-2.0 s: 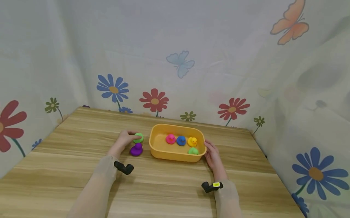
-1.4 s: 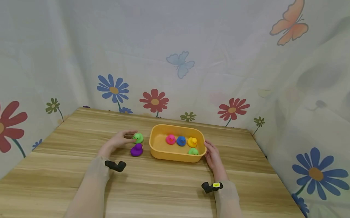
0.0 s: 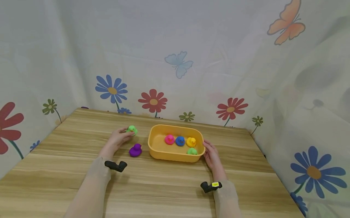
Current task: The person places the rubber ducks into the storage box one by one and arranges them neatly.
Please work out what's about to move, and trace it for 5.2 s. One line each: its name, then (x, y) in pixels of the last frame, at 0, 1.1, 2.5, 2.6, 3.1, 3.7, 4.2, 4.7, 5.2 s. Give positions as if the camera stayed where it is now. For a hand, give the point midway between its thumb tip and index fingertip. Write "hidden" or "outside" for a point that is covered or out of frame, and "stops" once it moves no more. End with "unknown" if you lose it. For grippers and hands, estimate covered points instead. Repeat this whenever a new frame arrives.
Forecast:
green rubber duck: (132, 131) (147, 125) (183, 141) (184, 142) (184, 148) stops
left hand: (130, 129) (145, 124) (181, 139) (182, 141) (181, 147) (180, 149) (170, 138) (152, 130) (139, 133)

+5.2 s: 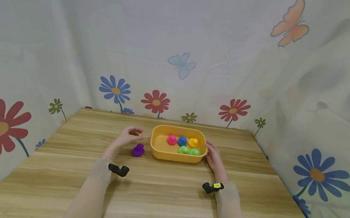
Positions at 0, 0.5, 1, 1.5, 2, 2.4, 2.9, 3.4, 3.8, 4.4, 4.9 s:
purple rubber duck: (138, 151) (138, 151) (138, 151) (138, 148) (136, 141) (137, 144) (137, 145) (137, 144) (138, 143) (136, 137) (136, 137)
left hand: (141, 133) (139, 141) (141, 145) (140, 143) (137, 137) (139, 140) (140, 142) (139, 144) (139, 144) (136, 136) (136, 137)

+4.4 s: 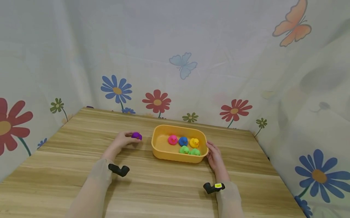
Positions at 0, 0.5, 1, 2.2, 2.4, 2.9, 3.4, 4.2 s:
purple rubber duck: (137, 137) (137, 137) (137, 138) (157, 127) (164, 129) (172, 135) (175, 142) (174, 148)
left hand: (137, 136) (137, 136) (137, 137) (156, 127) (163, 128) (171, 135) (174, 142) (171, 149)

